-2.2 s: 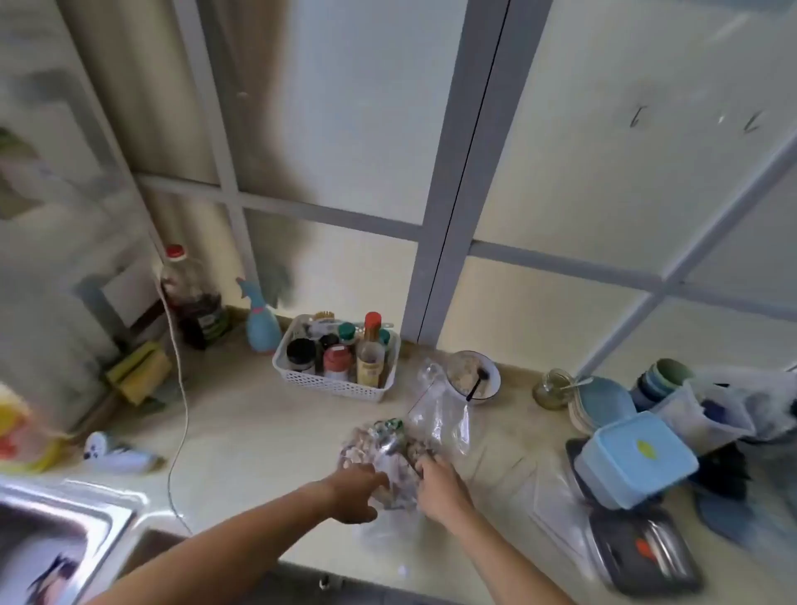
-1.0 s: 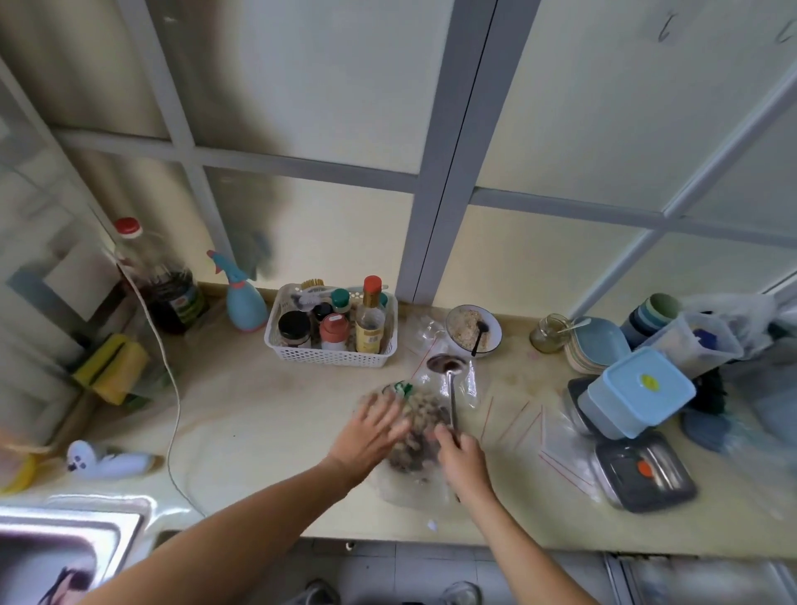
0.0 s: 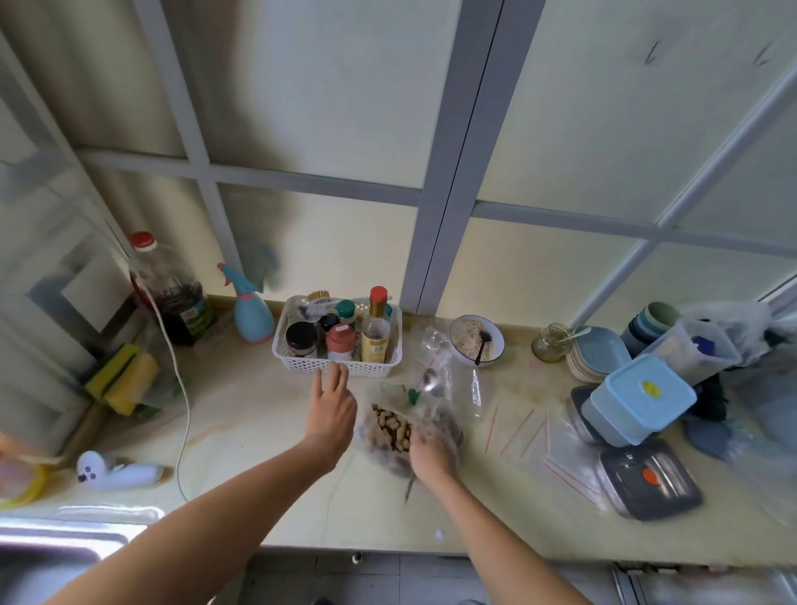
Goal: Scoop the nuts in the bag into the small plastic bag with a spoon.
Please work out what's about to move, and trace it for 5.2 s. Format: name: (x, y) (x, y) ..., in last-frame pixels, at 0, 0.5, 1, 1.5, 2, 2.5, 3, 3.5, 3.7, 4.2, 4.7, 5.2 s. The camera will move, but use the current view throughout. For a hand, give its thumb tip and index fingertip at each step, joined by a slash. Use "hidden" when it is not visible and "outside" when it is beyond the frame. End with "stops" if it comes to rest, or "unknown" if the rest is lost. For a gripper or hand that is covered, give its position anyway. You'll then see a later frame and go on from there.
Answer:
large clear plastic bag of nuts: (406, 428) (408, 429) (425, 429) (435, 431) (426, 435) stops
long metal spoon: (421, 418) (439, 416) (455, 414) (473, 461) stops
small clear zip bag: (457, 387) (457, 387) (457, 387) (457, 387) (448, 381) (446, 380) (489, 396) (502, 417) (493, 418) (454, 408) stops
left hand: (344, 411)/(341, 388) (378, 450)/(382, 402) (408, 396)/(415, 408) (435, 402)/(442, 427) (402, 376)/(423, 380) (446, 385)/(422, 380) (478, 391)/(475, 392) (508, 414)/(504, 414) (500, 411)/(504, 414) (452, 393)/(451, 399) (452, 401)/(452, 405) (430, 397)/(427, 403)
right hand: (420, 431)/(417, 440) (439, 425)/(433, 417) (480, 435)/(472, 421) (478, 418)/(478, 421) (468, 403)/(455, 396) (472, 371)/(466, 379) (516, 393)/(506, 396) (501, 389)/(509, 397) (497, 391)/(501, 401) (464, 394)/(456, 394) (462, 395)/(461, 402) (478, 389)/(480, 383)

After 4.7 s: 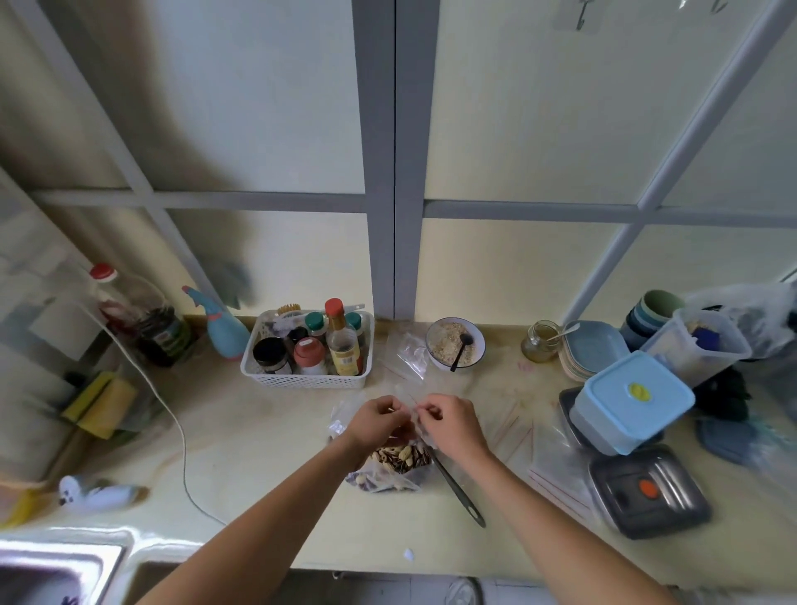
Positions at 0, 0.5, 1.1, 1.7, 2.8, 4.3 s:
long metal spoon: (448, 476) (448, 476) (448, 476) (448, 476) (448, 476) (443, 418)
small clear zip bag: (413, 427) (407, 426) (396, 434) (403, 422) (417, 443) (391, 439)
left hand: (407, 417)/(407, 420) (385, 413)/(380, 420) (384, 412)/(378, 416) (413, 423)/(403, 402) (443, 461)/(435, 404) (415, 448)/(405, 439)
right hand: (419, 409)/(418, 416) (436, 402)/(436, 396) (416, 420)/(405, 417) (406, 407)/(407, 413) (406, 431)/(393, 423) (465, 440)/(463, 435)

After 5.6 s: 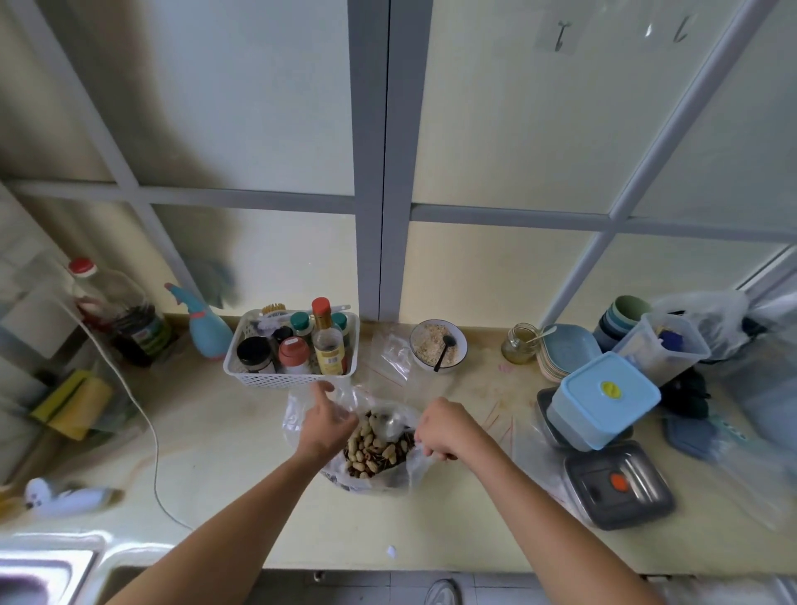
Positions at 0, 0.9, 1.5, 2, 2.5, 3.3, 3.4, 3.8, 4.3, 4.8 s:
large clear plastic bag of nuts: (371, 447) (372, 441) (364, 437) (363, 436) (360, 434) (361, 437) (362, 437) stops
long metal spoon: (416, 432) (406, 417) (398, 409) (403, 404) (397, 406) (416, 412) (412, 411) (414, 402) (371, 412) (391, 389)
small clear zip bag: (341, 414) (357, 436) (356, 434) (351, 429) (343, 430) (330, 436) (340, 434) (362, 431) (358, 414) (355, 420)
left hand: (357, 415)/(336, 393) (356, 459)/(343, 406) (348, 451)/(348, 405) (336, 450)/(348, 399) (333, 447)/(334, 401) (324, 447)/(323, 410) (331, 451)/(331, 404) (362, 454)/(356, 407) (383, 420)/(358, 393) (368, 433)/(354, 398)
right hand: (430, 442)/(427, 443) (407, 409)/(410, 412) (397, 392)/(404, 406) (400, 390)/(404, 405) (394, 391)/(398, 406) (433, 399)/(421, 408) (437, 395)/(423, 403) (433, 381)/(420, 395) (378, 408)/(369, 411) (404, 363)/(401, 386)

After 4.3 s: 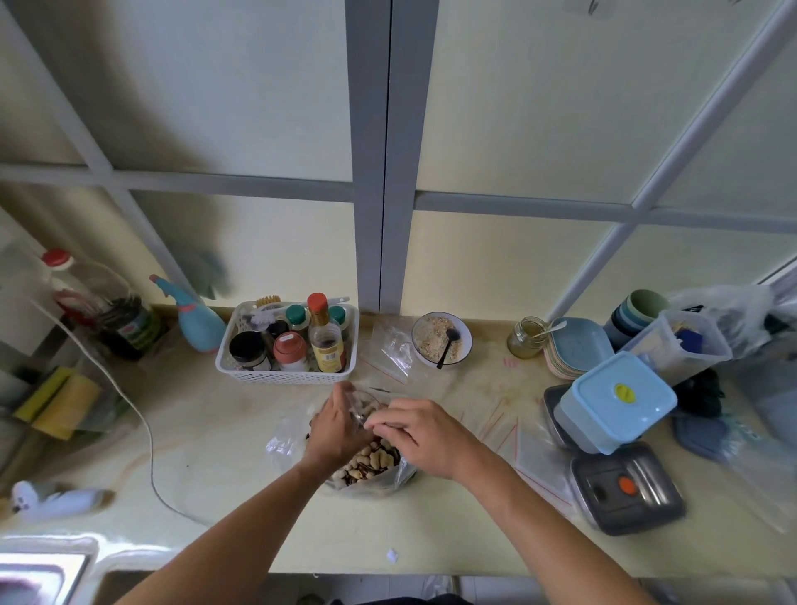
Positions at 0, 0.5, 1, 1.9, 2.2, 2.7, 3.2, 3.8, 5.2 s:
long metal spoon: (371, 422) (392, 398) (397, 412) (398, 425) (412, 431) (434, 421) (414, 418) (370, 432) (391, 432)
small clear zip bag: (357, 418) (354, 423) (346, 436) (353, 451) (355, 452) (355, 448) (369, 441) (358, 432) (342, 430)
left hand: (384, 425)/(357, 395) (368, 436)/(353, 400) (331, 443)/(344, 399) (343, 465)/(347, 413) (348, 466)/(349, 413) (342, 462)/(343, 406) (367, 462)/(357, 416) (374, 442)/(356, 408) (345, 444)/(329, 406)
right hand: (378, 420)/(369, 422) (407, 372)/(403, 395) (399, 397)/(393, 403) (398, 406)/(398, 434) (426, 417)/(413, 425) (468, 400)/(450, 412) (432, 398)/(417, 414) (378, 436)/(374, 437) (392, 417)/(382, 429)

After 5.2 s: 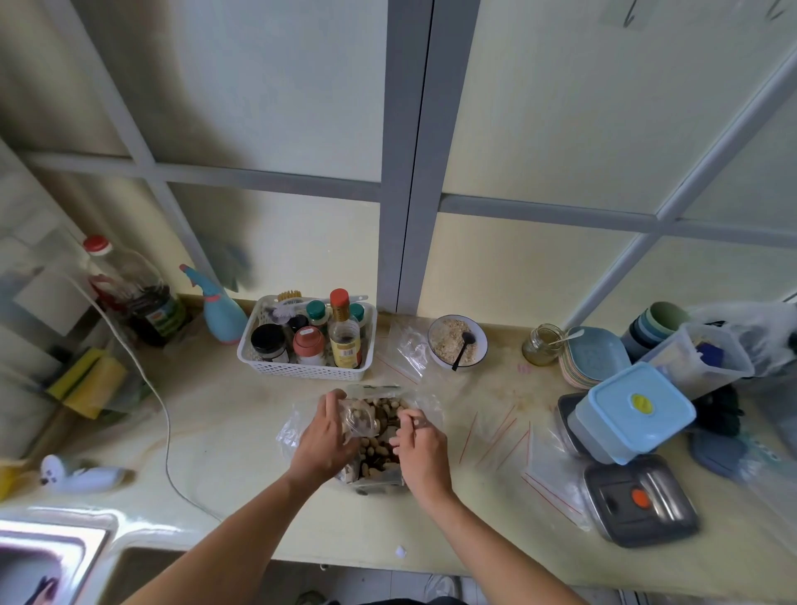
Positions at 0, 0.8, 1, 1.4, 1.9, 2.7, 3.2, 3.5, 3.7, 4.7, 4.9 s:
long metal spoon: (406, 428) (427, 410) (437, 406) (453, 401) (440, 410) (412, 408) (413, 423) (404, 432) (392, 439) (445, 413) (457, 406)
small clear zip bag: (357, 424) (365, 423) (370, 425) (375, 422) (383, 424) (372, 426) (360, 420) (359, 421) (356, 421) (372, 430) (379, 426)
left hand: (360, 438)/(346, 400) (366, 449)/(357, 403) (368, 449)/(364, 407) (368, 447)/(362, 402) (382, 448)/(371, 401) (382, 442)/(366, 407) (362, 426)/(346, 402) (361, 426)/(344, 402) (361, 427)/(343, 401) (370, 441)/(364, 401) (366, 442)/(366, 399)
right hand: (408, 413)/(397, 425) (451, 407)/(435, 410) (467, 395)/(450, 403) (489, 383)/(469, 394) (460, 391)/(443, 407) (429, 388)/(419, 408) (426, 401)/(421, 415) (402, 419)/(402, 433) (399, 433)/(396, 452) (482, 393)/(462, 407) (499, 387)/(478, 401)

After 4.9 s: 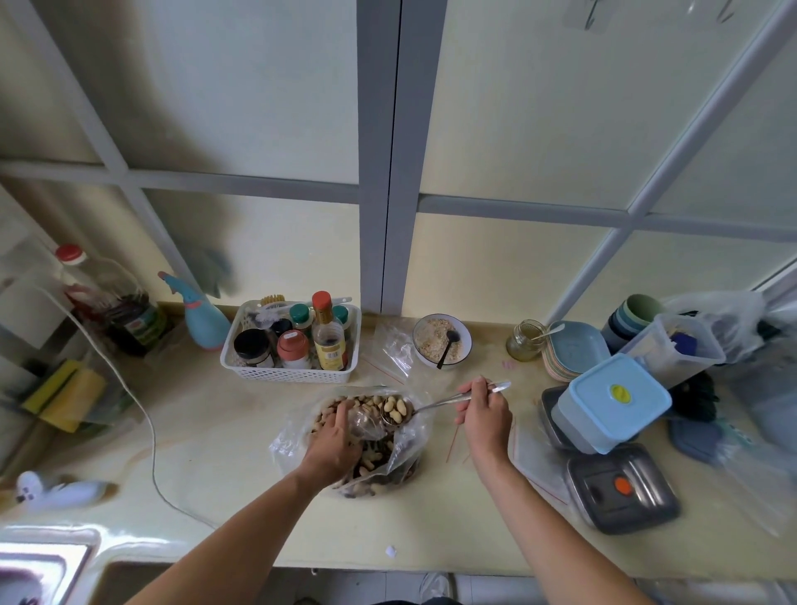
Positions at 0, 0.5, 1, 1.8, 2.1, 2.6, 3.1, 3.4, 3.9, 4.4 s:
long metal spoon: (440, 403) (392, 413) (373, 423) (406, 434) (406, 423) (400, 418) (421, 424) stops
small clear zip bag: (365, 427) (367, 432) (354, 437) (351, 465) (349, 456) (361, 449) (359, 454) (363, 452) (356, 433) (273, 375)
left hand: (353, 443)/(351, 401) (377, 451)/(359, 410) (369, 438)/(354, 423) (351, 463)/(362, 452) (358, 443)/(345, 445) (357, 443)/(346, 439) (354, 459)/(349, 451) (359, 455)/(352, 444) (352, 413)/(348, 411) (263, 352)/(256, 352)
right hand: (481, 383)/(461, 398) (405, 397)/(395, 416) (377, 427)/(375, 429) (421, 427)/(415, 433) (435, 404)/(437, 401) (428, 411)/(426, 395) (374, 428)/(377, 428) (378, 412)/(383, 420) (368, 407)/(371, 402) (269, 345)/(272, 344)

